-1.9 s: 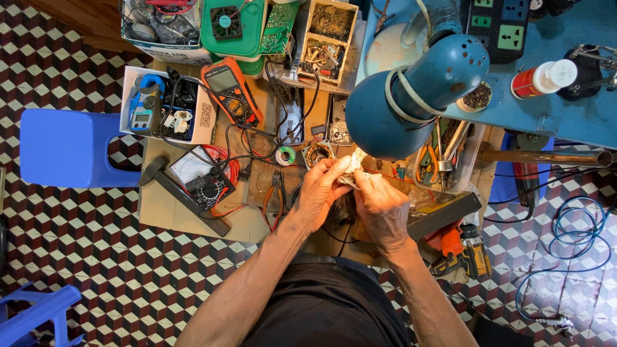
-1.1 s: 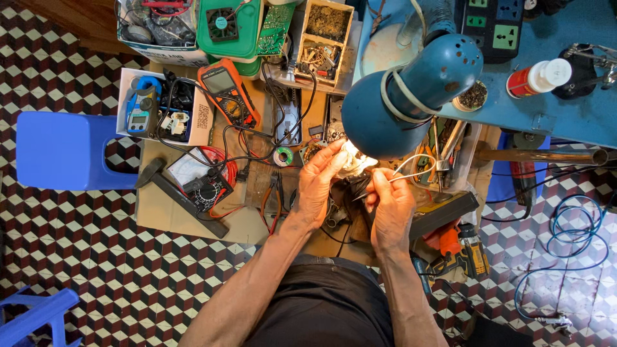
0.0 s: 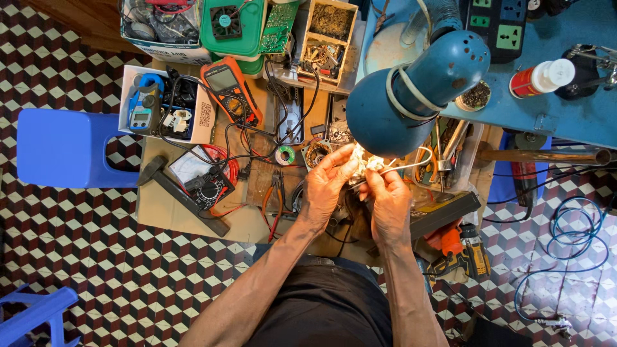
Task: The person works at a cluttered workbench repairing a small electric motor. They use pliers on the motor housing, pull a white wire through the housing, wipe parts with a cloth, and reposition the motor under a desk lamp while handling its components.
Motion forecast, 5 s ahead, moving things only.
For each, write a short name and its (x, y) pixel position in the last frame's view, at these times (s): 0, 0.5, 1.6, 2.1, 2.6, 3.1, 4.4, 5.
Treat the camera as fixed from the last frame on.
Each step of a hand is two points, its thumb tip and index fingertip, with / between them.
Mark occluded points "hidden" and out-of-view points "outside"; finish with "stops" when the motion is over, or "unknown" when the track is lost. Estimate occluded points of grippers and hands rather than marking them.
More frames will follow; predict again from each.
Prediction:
small stained rag: (364, 164) (364, 167) (359, 162) (344, 159) (353, 162) (351, 161) (351, 177) (353, 181)
loop-handled metal pick: (403, 165) (407, 166) (416, 171) (395, 167) hidden hidden hidden hidden
left hand: (352, 164)/(355, 148) (360, 161)/(365, 163) (356, 163)/(358, 153) (332, 151)/(340, 151) (343, 158)/(355, 158) (341, 156)/(353, 156) (355, 167)/(359, 167) (359, 170)/(365, 170)
right hand: (371, 170)/(366, 164) (375, 168)/(368, 164) (387, 174)/(383, 171) (388, 171)/(394, 164) (361, 165)/(362, 160) (361, 165)/(362, 158) (376, 167)/(379, 158) (378, 165)/(373, 164)

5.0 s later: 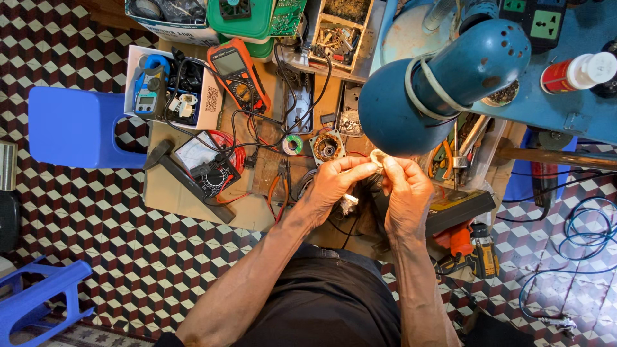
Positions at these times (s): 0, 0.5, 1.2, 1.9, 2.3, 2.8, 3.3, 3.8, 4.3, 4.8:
small stained rag: (362, 177) (358, 170) (338, 188) (361, 186) (359, 186) (251, 215) (180, 223) (200, 215) (248, 216) (302, 192)
small metal ring washer: (378, 159) hidden hidden hidden hidden (333, 162) (264, 172) (261, 164) stops
left hand: (369, 167)/(376, 167) (372, 174)/(368, 172) (352, 180)/(355, 171) (369, 163)/(374, 171) (376, 160)/(378, 165) (241, 198)/(250, 196) (173, 217)/(179, 199) (191, 195)/(206, 184) (241, 193)/(259, 186) (294, 178)/(300, 178)
right hand: (389, 162)/(384, 160) (385, 167)/(380, 167) (366, 174)/(358, 170) (384, 172)/(375, 169) (386, 170)/(379, 169) (325, 171)/(327, 170) (241, 178)/(245, 181) (246, 199)/(222, 198) (268, 204)/(269, 195) (309, 201)/(311, 192)

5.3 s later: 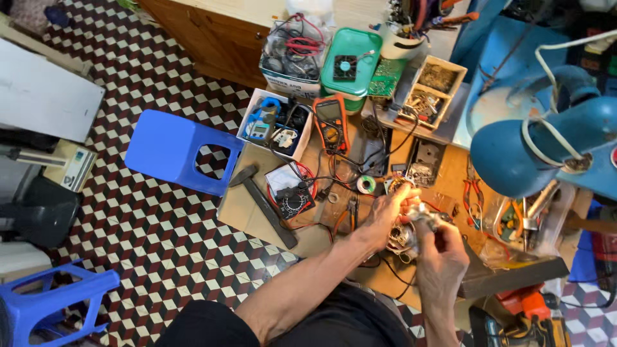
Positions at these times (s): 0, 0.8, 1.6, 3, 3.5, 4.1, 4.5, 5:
small stained rag: (422, 215) (420, 224) (423, 169) stops
metal motor end cover with rod: (402, 237) (402, 237) (402, 237) (402, 237) (402, 237) (399, 231) (346, 198) (373, 216)
clean white cloth: hidden hidden hidden hidden hidden (401, 237) (387, 236) (418, 239)
left hand: (408, 180)/(422, 190) (425, 212)/(432, 201) (350, 201)/(343, 189) (328, 177)/(334, 163) (354, 212)/(355, 206) (388, 250)/(389, 258) (342, 224)/(347, 231) (361, 240)/(361, 249)
right hand: (420, 221)/(421, 221) (438, 210)/(424, 207) (429, 160)/(438, 157) (411, 203)/(430, 198) (428, 235)/(430, 232) (428, 251)/(426, 251) (402, 237)/(402, 238) (437, 238)/(435, 236)

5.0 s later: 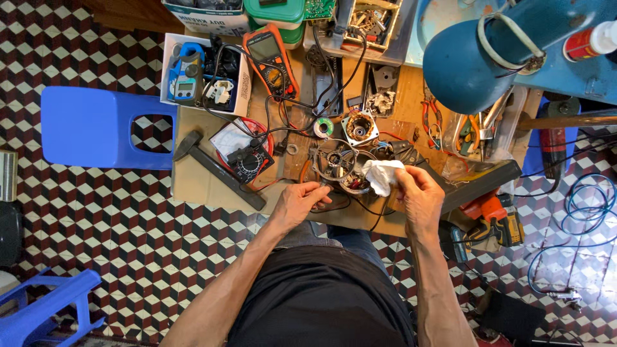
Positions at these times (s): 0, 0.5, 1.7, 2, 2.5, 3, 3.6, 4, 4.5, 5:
metal motor end cover with rod: (334, 161) (357, 168) (403, 134) (400, 131) (400, 134) (405, 130) stops
clean white cloth: (382, 175) (416, 196) (448, 151) (443, 156) (443, 161) (448, 151) (441, 152) (437, 153) (438, 154) (433, 157)
left hand: (325, 189)/(328, 197) (347, 191)/(347, 200) (404, 136)/(406, 142) (391, 120)/(391, 131) (394, 120)/(402, 123) (400, 110)/(400, 115) (405, 111)/(393, 109) (408, 115)/(394, 109) (410, 125)/(393, 109) (408, 129)/(391, 113)
right hand: (400, 170)/(397, 169) (446, 178)/(448, 192) (452, 113)/(441, 115) (450, 116)/(436, 122) (437, 118)/(429, 133) (448, 118)/(434, 132) (443, 119)/(430, 135) (437, 118)/(426, 133) (426, 111)/(428, 99) (418, 114)/(422, 101)

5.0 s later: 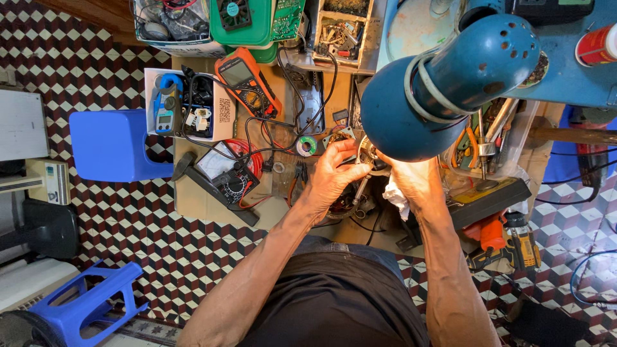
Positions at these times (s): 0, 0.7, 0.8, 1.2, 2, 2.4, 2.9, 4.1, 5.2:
left hand: (365, 166)/(357, 143) (360, 157)/(358, 148) (359, 155)/(359, 148) (358, 155)/(360, 145) (369, 163)/(358, 142) (369, 163)/(359, 142) (371, 163)/(360, 142) (354, 153)/(357, 145) (355, 153)/(367, 151)
right hand: (378, 148)/(386, 131) (391, 146)/(394, 139) (394, 146)/(396, 142) (399, 146)/(396, 149) (398, 142)/(393, 140) (398, 143)/(393, 141) (396, 144)/(392, 141) (379, 148)/(381, 141) (389, 145)/(393, 157)

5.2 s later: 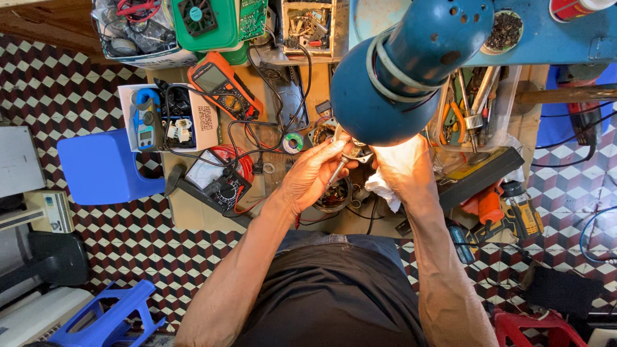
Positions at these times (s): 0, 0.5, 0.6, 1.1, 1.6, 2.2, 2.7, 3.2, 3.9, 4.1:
clean white cloth: (383, 190) (379, 196) (378, 195) (374, 194) (379, 190) (376, 190) (372, 191) (364, 200) (359, 195) (354, 193)
left hand: (337, 144)/(350, 140) (338, 149)/(348, 140) (340, 149)/(348, 140) (341, 146)/(347, 136) (338, 148)/(346, 134) (337, 157)/(342, 139) (342, 164)/(337, 143) (332, 159)/(337, 148) stops
right hand: (369, 131)/(375, 143) (364, 139)/(369, 134) (367, 141)/(371, 138) (364, 144)/(365, 139) (358, 139)/(361, 128) (355, 147)/(355, 136) (357, 148)/(358, 157) (362, 153)/(361, 144) (356, 155)/(358, 150) (354, 153)/(357, 151)

